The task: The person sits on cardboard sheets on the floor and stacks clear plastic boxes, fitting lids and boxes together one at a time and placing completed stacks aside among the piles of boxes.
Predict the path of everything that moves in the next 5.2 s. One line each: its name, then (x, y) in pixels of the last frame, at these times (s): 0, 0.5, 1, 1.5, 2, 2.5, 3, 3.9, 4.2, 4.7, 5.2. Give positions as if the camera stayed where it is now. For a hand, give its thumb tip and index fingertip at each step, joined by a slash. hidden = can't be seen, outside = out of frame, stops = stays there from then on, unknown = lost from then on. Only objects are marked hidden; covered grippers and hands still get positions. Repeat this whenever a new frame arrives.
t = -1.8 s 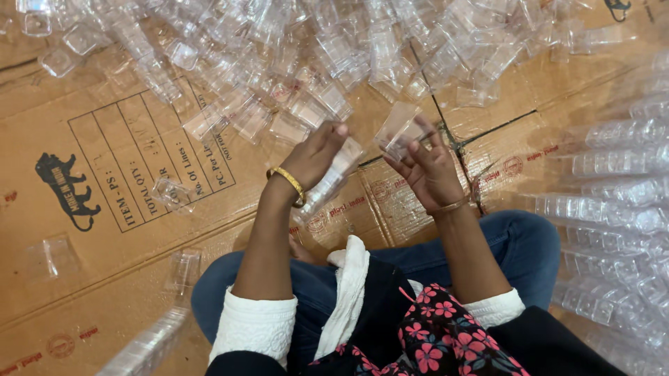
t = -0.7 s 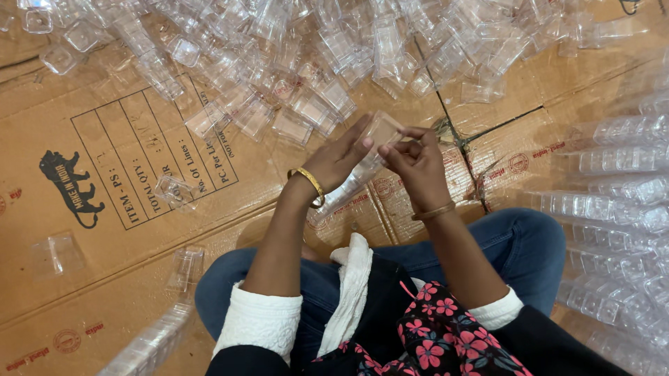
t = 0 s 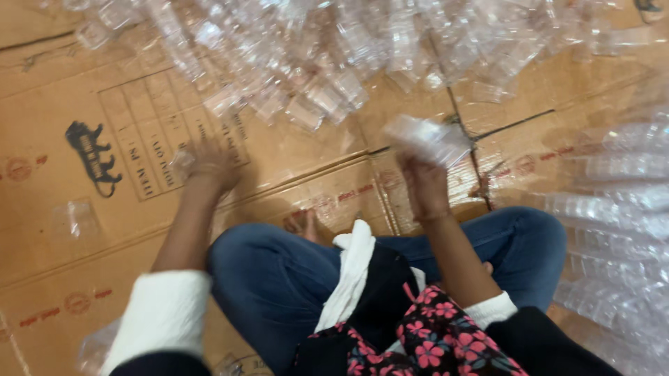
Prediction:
short stack of clear plastic boxes: (426, 140) (537, 201) hidden hidden hidden hidden hidden hidden hidden hidden hidden
long stack of clear plastic boxes: (96, 350) (96, 350) (96, 350) (96, 350) (96, 350) (148, 277) (146, 291) (108, 255) (112, 276) (130, 302) (131, 317)
clear plastic box: (186, 160) (189, 204) (191, 243) (191, 243) (191, 243) (191, 243) (191, 243) hidden hidden hidden hidden
clear plastic box: (76, 220) (76, 220) (76, 220) (76, 220) (76, 220) (76, 220) (76, 220) (76, 220) (76, 220) (76, 220) (110, 226)
left hand: (238, 166)/(233, 151) (207, 221)/(192, 213) (322, 150)/(311, 129) (310, 112)/(298, 86) (272, 335)/(263, 328) (200, 274)/(117, 296) (180, 281)/(144, 283) (157, 298)/(133, 277) (160, 321)/(136, 309) (177, 335)/(157, 310) (163, 373)/(139, 355)
right hand: (406, 151)/(420, 132) (550, 153)/(554, 172) (478, 156)/(506, 150) (404, 132)/(440, 103) (348, 163)/(353, 138) (340, 156)/(353, 121) (225, 233)/(196, 214) (111, 254)/(74, 224) (235, 250)/(205, 258) (109, 243)/(77, 271) (129, 211)/(95, 218)

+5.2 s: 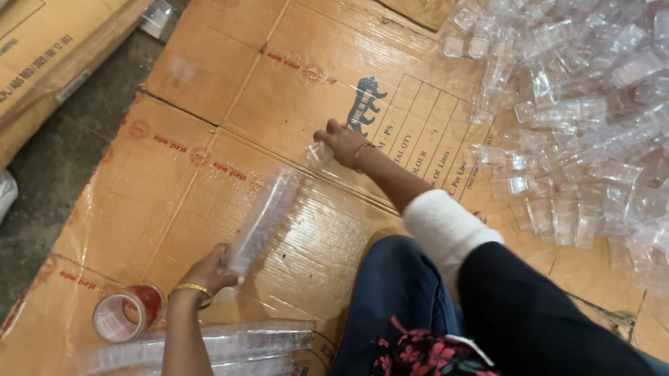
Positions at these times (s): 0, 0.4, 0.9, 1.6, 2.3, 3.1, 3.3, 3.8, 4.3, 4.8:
long stack of clear plastic boxes: (262, 221) (275, 220) (286, 230) (256, 309) hidden hidden hidden hidden hidden hidden
clear plastic box: (319, 154) (333, 187) (324, 189) hidden hidden hidden hidden hidden hidden hidden
left hand: (241, 280)/(232, 249) (246, 274)/(243, 248) (241, 284)/(248, 249) (223, 287)/(230, 270) unknown
right hand: (335, 154)/(313, 139) (351, 183)/(331, 169) (343, 188)/(322, 171) (313, 297)/(304, 280) (522, 241)/(541, 225) (496, 239)/(518, 213) (501, 238)/(526, 215) (551, 239)/(576, 222) (513, 233)/(546, 214) (527, 228)/(549, 203)

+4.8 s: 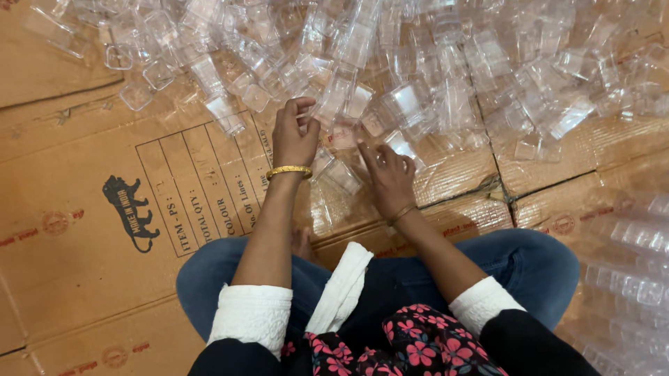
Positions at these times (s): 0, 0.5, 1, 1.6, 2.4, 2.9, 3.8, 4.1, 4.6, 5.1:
stack of clear plastic boxes: hidden (382, 153) (375, 151) hidden hidden (362, 155) (375, 165) (370, 169) (372, 168) (361, 151)
clear plastic box: hidden hidden hidden (298, 138) (175, 257) stops
left hand: (314, 120)/(310, 101) (361, 132)/(374, 127) (383, 159)/(364, 119) (308, 161)/(268, 126) (286, 136)/(277, 115) (364, 137)/(372, 115) (384, 155)/(383, 129) (374, 142)/(379, 131) (363, 128)/(382, 125) (357, 124)/(369, 108)
right hand: (369, 173)/(362, 143) (385, 173)/(406, 130) (379, 172)/(393, 135) (489, 128)/(490, 118) (432, 153)/(429, 143) (399, 166)/(404, 137) (413, 148)/(422, 141) (402, 159)/(399, 149) (405, 159)/(404, 145) (410, 152)/(416, 136)

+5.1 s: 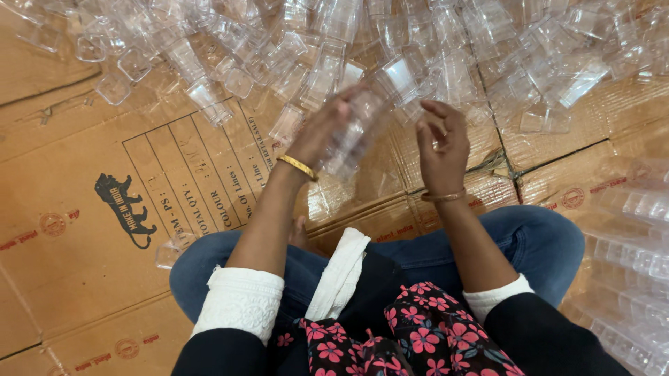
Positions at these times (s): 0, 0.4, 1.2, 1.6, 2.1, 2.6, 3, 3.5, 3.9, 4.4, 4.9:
stack of clear plastic boxes: (353, 134) (307, 108) (324, 121) (351, 125) (358, 120) (347, 127) (596, 153) (608, 203) hidden hidden hidden
stack of clear plastic boxes: hidden hidden hidden hidden hidden hidden hidden hidden (355, 125) (399, 174) (375, 160)
left hand: (346, 105)/(361, 86) (287, 72)/(300, 55) (305, 82)/(335, 61) (330, 98)/(356, 76) (332, 92)/(362, 68) (330, 94)/(374, 85) (357, 119)/(360, 94) (331, 150)/(310, 108) (369, 139)/(351, 109) (402, 187)/(393, 140) (384, 140)/(390, 121)
right hand: (406, 132)/(413, 114) (377, 169)/(377, 131) (364, 130)/(363, 126) (410, 97)/(401, 80) (427, 105)/(421, 66) (408, 126)/(403, 76) (552, 157)/(573, 142) (623, 170)/(606, 162) (542, 107)/(562, 97) (445, 156)/(438, 121) (473, 89)/(471, 77)

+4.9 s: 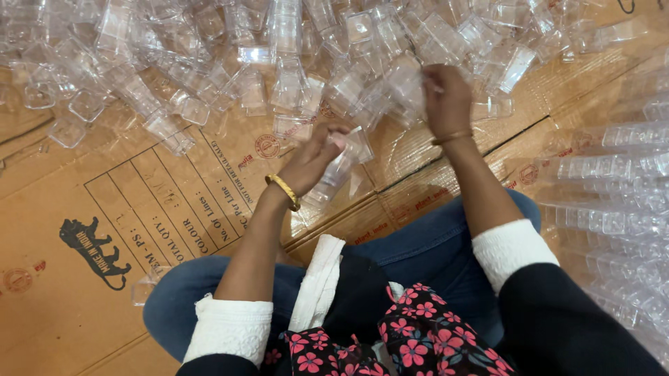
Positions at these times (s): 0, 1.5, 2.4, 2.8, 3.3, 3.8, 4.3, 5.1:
stack of clear plastic boxes: (339, 165) (302, 106) (360, 113) (354, 113) (360, 112) (393, 147) (562, 178) hidden
left hand: (343, 145)/(348, 126) (248, 66)/(234, 23) (348, 75)/(302, 57) (343, 85)/(307, 61) (328, 94)/(313, 55) (373, 127)/(379, 96) (354, 151)/(347, 131) (355, 130)/(336, 96)
right hand: (419, 87)/(416, 76) (327, 169)/(331, 127) (400, 168)/(400, 140) (378, 177)/(388, 137) (368, 177)/(392, 141) (386, 181)/(427, 113) (513, 180)/(515, 170) (473, 129)/(503, 97)

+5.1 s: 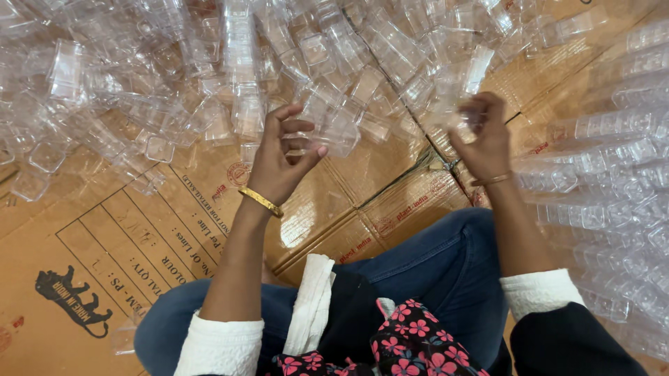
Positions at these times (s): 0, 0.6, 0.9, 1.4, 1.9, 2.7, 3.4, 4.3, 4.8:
stack of clear plastic boxes: (326, 138) (328, 136) (353, 181) (312, 145) (316, 161) (296, 168) (281, 131) (239, 112) (238, 108)
clear plastic box: hidden hidden hidden hidden (300, 243) (300, 243) (300, 243) (293, 238) (342, 222)
left hand: (322, 152)/(300, 119) (331, 146)/(321, 119) (368, 189)/(359, 137) (301, 131)/(297, 116) (304, 131)/(313, 125) (276, 118)/(296, 110) (258, 107)/(232, 71) (250, 100)/(163, 77) (248, 106)/(165, 78)
right hand: (446, 134)/(470, 101) (414, 104)/(447, 71) (384, 153)/(378, 140) (397, 114)/(400, 106) (393, 130)/(400, 123) (333, 104)/(355, 68) (305, 203)/(306, 167) (303, 235)/(303, 189) (342, 239)/(348, 202)

